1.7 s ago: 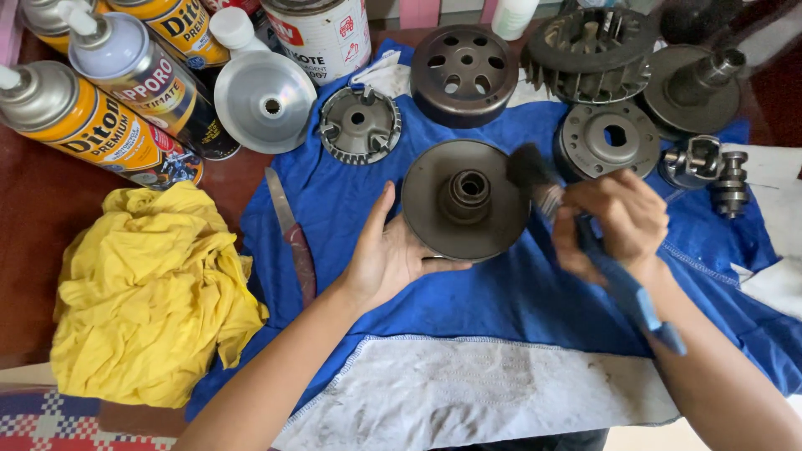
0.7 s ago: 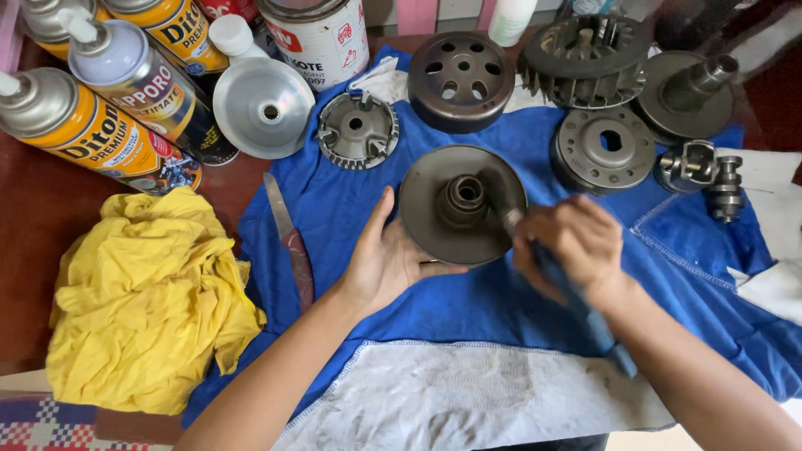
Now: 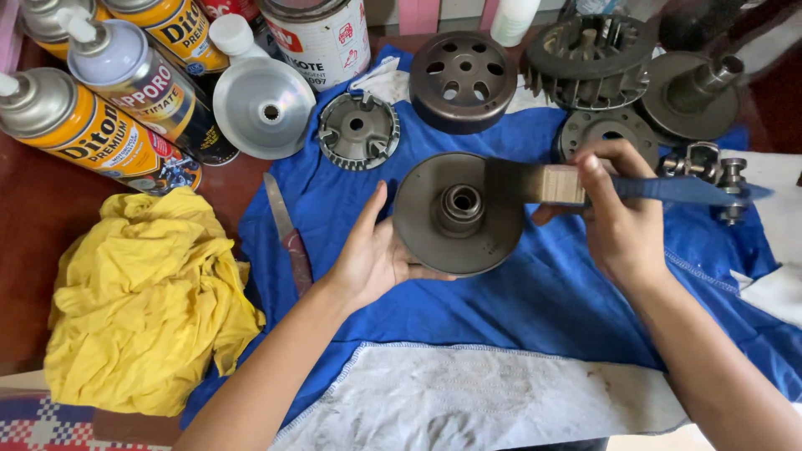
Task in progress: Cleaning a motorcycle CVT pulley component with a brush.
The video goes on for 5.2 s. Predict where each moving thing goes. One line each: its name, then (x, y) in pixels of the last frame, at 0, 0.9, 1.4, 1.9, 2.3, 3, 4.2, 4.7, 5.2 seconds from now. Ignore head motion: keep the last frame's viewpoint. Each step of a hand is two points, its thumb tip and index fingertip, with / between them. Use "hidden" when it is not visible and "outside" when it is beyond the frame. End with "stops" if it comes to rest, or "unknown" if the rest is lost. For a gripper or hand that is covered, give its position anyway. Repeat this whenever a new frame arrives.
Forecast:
blue-handled paintbrush: (620, 188) (500, 93) (508, 93) (604, 175) (564, 236) (599, 214) (548, 190) (602, 203) (569, 183)
right hand: (583, 162)/(576, 159) (490, 112)/(503, 91) (487, 119)/(489, 104) (535, 169)/(553, 147) (510, 210)/(511, 196) (529, 210)/(515, 212) (533, 191)/(518, 167) (581, 225)/(557, 202) (543, 189)/(544, 164)

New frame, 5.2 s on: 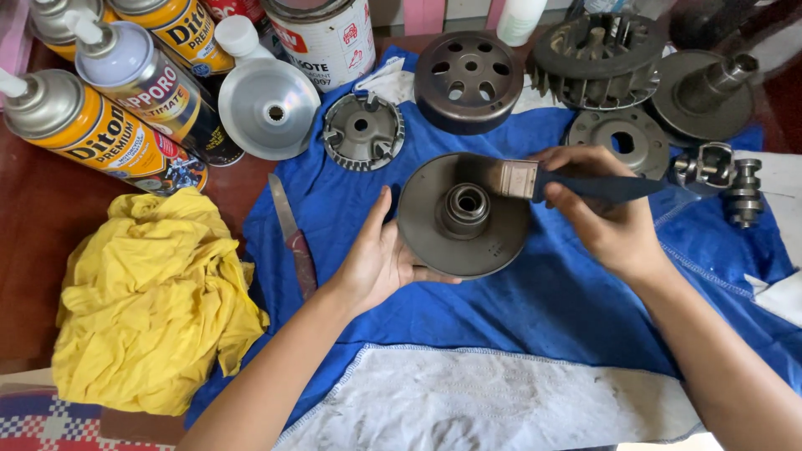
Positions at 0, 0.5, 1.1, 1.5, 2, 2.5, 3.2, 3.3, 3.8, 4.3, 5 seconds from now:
blue-handled paintbrush: (576, 187) (554, 199) (618, 197) (618, 217) (618, 255) (594, 228) (607, 165) (608, 165) (430, 139) (495, 142) (513, 109)
right hand: (550, 193)/(551, 168) (530, 199)/(526, 171) (611, 190)/(586, 172) (598, 214)/(571, 205) (593, 237)/(577, 223) (569, 211)/(555, 196) (567, 177)/(577, 156) (564, 182)/(575, 155) (417, 172)/(408, 142) (498, 171)/(489, 157) (510, 147)/(488, 115)

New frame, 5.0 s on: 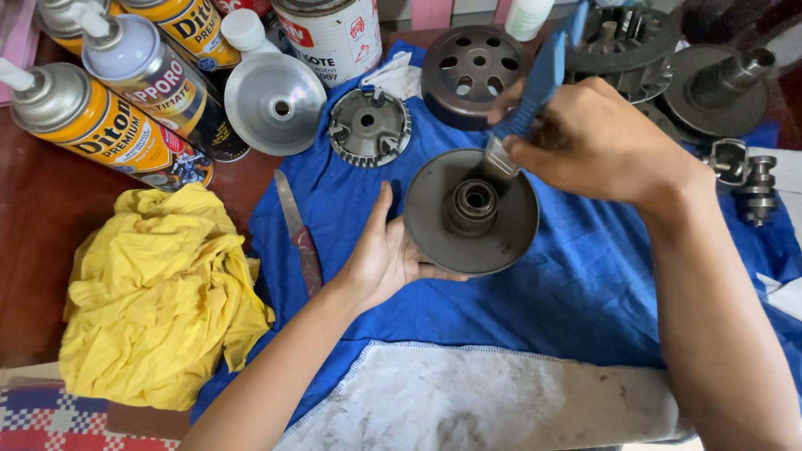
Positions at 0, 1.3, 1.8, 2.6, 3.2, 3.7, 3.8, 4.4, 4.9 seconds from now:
blue-handled paintbrush: (528, 110) (489, 197) (511, 139) (475, 164) (470, 168) (533, 188) (531, 184) (491, 164) (520, 132)
right hand: (524, 149)/(502, 116) (491, 237)/(499, 230) (494, 169)/(471, 152) (462, 192)/(441, 173) (461, 199)/(438, 180) (544, 213)/(516, 207) (542, 204)/(525, 202) (471, 198)/(446, 186) (510, 160)/(492, 139)

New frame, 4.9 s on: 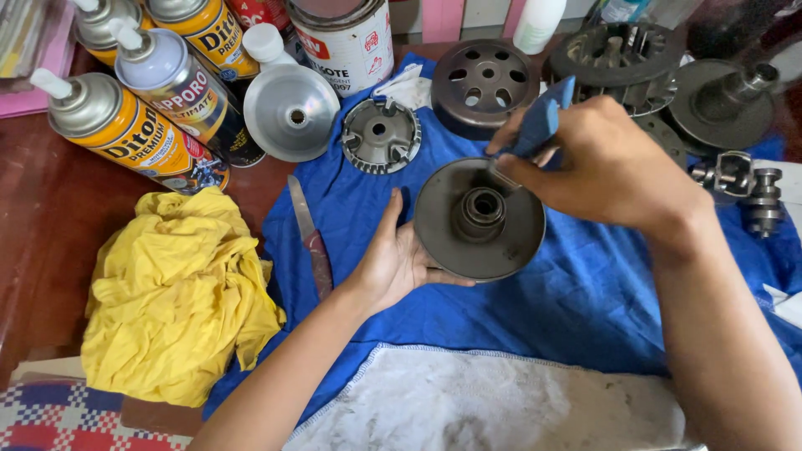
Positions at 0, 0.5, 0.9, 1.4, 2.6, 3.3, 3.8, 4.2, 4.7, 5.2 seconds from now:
blue-handled paintbrush: (529, 140) (525, 189) (474, 188) (537, 132) (478, 161) (521, 144) (481, 224) (512, 130) (506, 211) (506, 136)
right hand: (518, 168)/(501, 147) (520, 219)/(496, 210) (470, 214)/(444, 194) (527, 156)/(523, 138) (468, 185)/(448, 164) (509, 171)/(498, 147) (479, 255)/(452, 237) (500, 157)/(490, 132) (499, 240)/(472, 227) (489, 155)/(484, 135)

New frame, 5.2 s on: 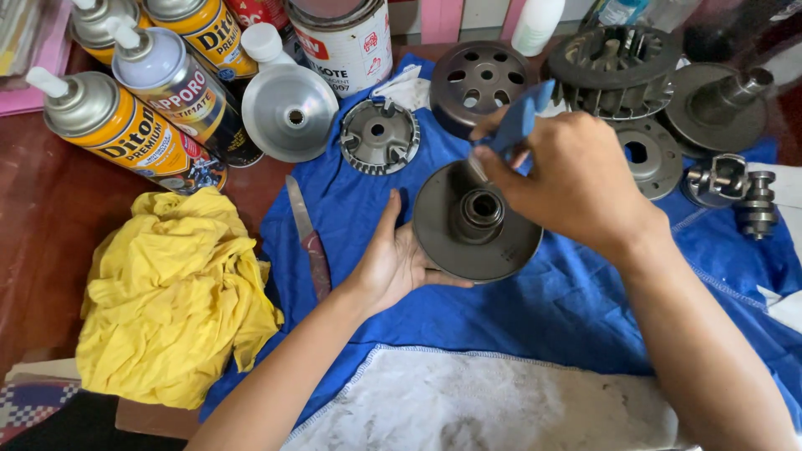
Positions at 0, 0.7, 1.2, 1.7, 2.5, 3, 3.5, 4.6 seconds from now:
blue-handled paintbrush: (506, 138) (530, 152) (476, 196) (561, 130) (621, 224) (549, 300) (567, 290) (452, 174)
right hand: (489, 156)/(485, 136) (522, 184)/(512, 162) (466, 222)/(439, 203) (541, 148)/(533, 138) (584, 227)/(581, 209) (502, 278)/(506, 251) (536, 273)/(534, 256) (435, 182)/(444, 164)

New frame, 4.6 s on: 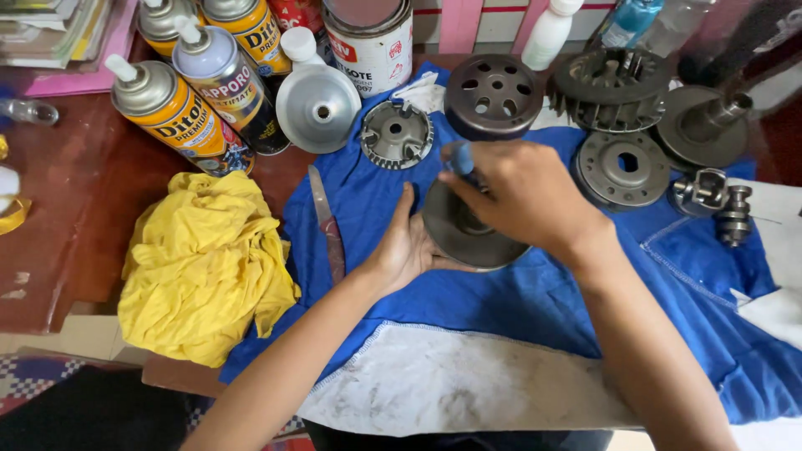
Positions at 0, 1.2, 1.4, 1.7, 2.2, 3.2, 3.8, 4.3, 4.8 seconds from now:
blue-handled paintbrush: (464, 169) (600, 195) (604, 194) (611, 188) (578, 193) (571, 192) (575, 188) (536, 195) (537, 197)
left hand: (404, 177)/(465, 195) (423, 182)/(460, 198) (422, 183)/(459, 197) (440, 199)/(454, 204) (446, 208)/(426, 189) (437, 219)/(432, 201) (463, 201)/(437, 197) (499, 202)/(444, 202) (481, 199)/(440, 176)
right hand: (448, 176)/(456, 160) (579, 179)/(565, 171) (581, 177)/(564, 176) (594, 170)/(572, 172) (573, 168)/(540, 188) (555, 171)/(534, 187) (547, 169)/(539, 174) (495, 188)/(507, 199) (490, 198)/(510, 205)

